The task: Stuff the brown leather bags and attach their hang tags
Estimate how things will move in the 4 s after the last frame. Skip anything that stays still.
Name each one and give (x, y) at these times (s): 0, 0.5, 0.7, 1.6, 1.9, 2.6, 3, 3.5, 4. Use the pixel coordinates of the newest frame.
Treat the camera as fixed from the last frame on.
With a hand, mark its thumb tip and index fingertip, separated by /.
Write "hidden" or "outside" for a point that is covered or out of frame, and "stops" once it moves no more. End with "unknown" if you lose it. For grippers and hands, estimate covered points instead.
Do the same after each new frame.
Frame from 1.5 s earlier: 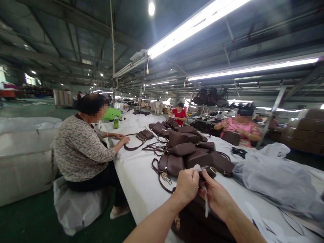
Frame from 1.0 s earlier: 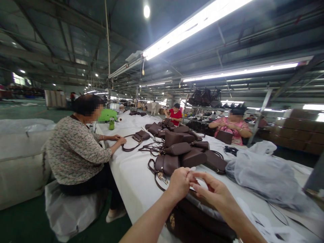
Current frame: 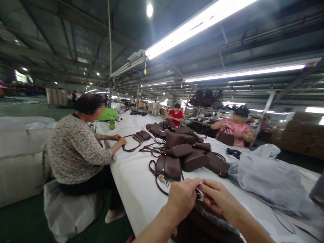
brown leather bag: (205, 227) (203, 224) (204, 225) (199, 222) (201, 223) (204, 221) (195, 213) (198, 209) (196, 210)
white paper strip: (200, 190) (201, 184) (201, 187) (198, 190) (194, 178) (202, 205) (195, 169) (194, 169) (190, 166)
left hand: (193, 189)/(201, 181) (195, 188)/(203, 185) (195, 189)/(203, 188) (193, 191)/(201, 193) (189, 185)/(196, 186) (195, 210)/(199, 202) (197, 192)/(197, 183) (196, 184)/(196, 182) (193, 181)/(192, 177)
right hand: (195, 183)/(199, 193) (197, 183)/(196, 177) (199, 181)/(193, 177) (195, 179)/(198, 183) (194, 175)/(193, 177) (203, 148)/(202, 151) (191, 169)/(191, 176) (192, 163)/(189, 165) (189, 162)/(188, 165)

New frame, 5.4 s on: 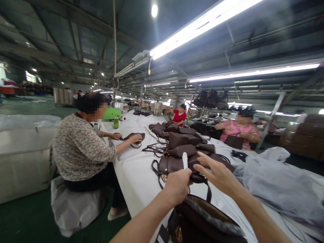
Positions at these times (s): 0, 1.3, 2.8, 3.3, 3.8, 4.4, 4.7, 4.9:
brown leather bag: (205, 223) (213, 238) (211, 237) (208, 226) (211, 229) (214, 225) (212, 221) (217, 223)
white paper strip: (185, 161) (211, 186) hidden hidden hidden hidden hidden hidden
left hand: (193, 183)/(193, 180) (204, 222)/(205, 216) (207, 231)/(203, 232) (209, 236)/(207, 239) (206, 239)/(203, 225) (219, 232)/(208, 218) (229, 232)/(227, 219) (239, 231)/(237, 221)
right hand: (198, 168)/(195, 159) (214, 192)/(222, 199) (217, 228)/(214, 232) unknown

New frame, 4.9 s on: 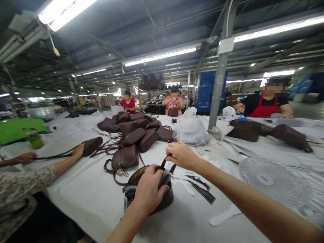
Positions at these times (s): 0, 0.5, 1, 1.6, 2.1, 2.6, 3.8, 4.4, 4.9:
brown leather bag: (153, 189) (151, 192) (149, 193) (148, 192) (147, 193) (148, 192) (143, 197) (153, 200) (148, 192)
left hand: (165, 183)/(164, 177) (139, 169)/(142, 167) (131, 173)/(134, 168) (166, 182)/(166, 185) (163, 176)/(161, 172) (161, 175)/(161, 177) (154, 173)/(156, 177) (131, 184)/(131, 190) unknown
right hand: (166, 159)/(168, 158) (166, 161)/(160, 159) (168, 176)/(170, 171) (168, 169)/(166, 164) (163, 169)/(159, 165) (165, 171)/(164, 172) (158, 183)/(153, 173) (168, 180)/(166, 175) (151, 173)/(154, 173)

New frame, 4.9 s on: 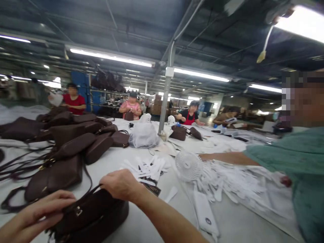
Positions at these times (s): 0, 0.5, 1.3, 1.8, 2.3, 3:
brown leather bag: (94, 215) (93, 227) (89, 233) (86, 234) (91, 228) (98, 221)
right hand: (101, 189)/(104, 187) (96, 191)/(86, 191) (94, 197)/(85, 200) (93, 197)/(85, 200) (103, 215)/(100, 205) (106, 193)/(108, 203)

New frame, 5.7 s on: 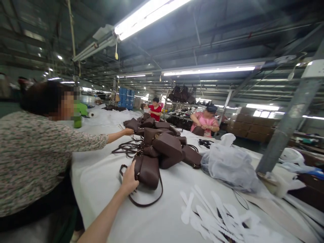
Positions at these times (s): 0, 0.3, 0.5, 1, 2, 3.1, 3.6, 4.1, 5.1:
brown leather bag: (147, 171) (149, 193) (148, 228) outside outside outside outside outside outside
black hang tag: hidden hidden hidden hidden (289, 240) hidden outside outside outside
left hand: (134, 181)/(135, 162) (135, 200)/(151, 181) (138, 236)/(160, 239) unknown

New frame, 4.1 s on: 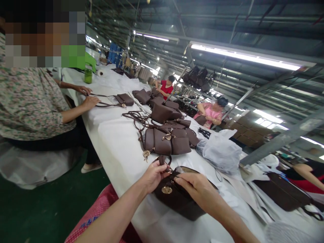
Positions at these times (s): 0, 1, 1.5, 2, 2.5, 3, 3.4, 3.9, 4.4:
brown leather bag: (182, 193) (182, 195) (183, 195) (187, 196) (191, 195) (190, 197) (194, 195) (194, 196) (189, 196)
black hang tag: (177, 214) (197, 194) (195, 195) (163, 197) (167, 193) (161, 194) (168, 200) (173, 202) (184, 205)
left hand: (169, 166)/(167, 166) (164, 177)/(168, 166) (166, 174)/(168, 174) (164, 181)/(171, 175) (171, 178)/(169, 182) (170, 179)/(164, 179) (178, 183)/(173, 186) (178, 191)/(176, 192) (167, 176)/(169, 177)
right hand: (176, 176)/(179, 189) (177, 167)/(180, 172) (175, 169)/(175, 169) (175, 170)/(173, 169) (185, 164)/(183, 170) (176, 172)/(176, 174) (173, 175)/(173, 185) (175, 176)/(173, 176) (181, 170)/(179, 174)

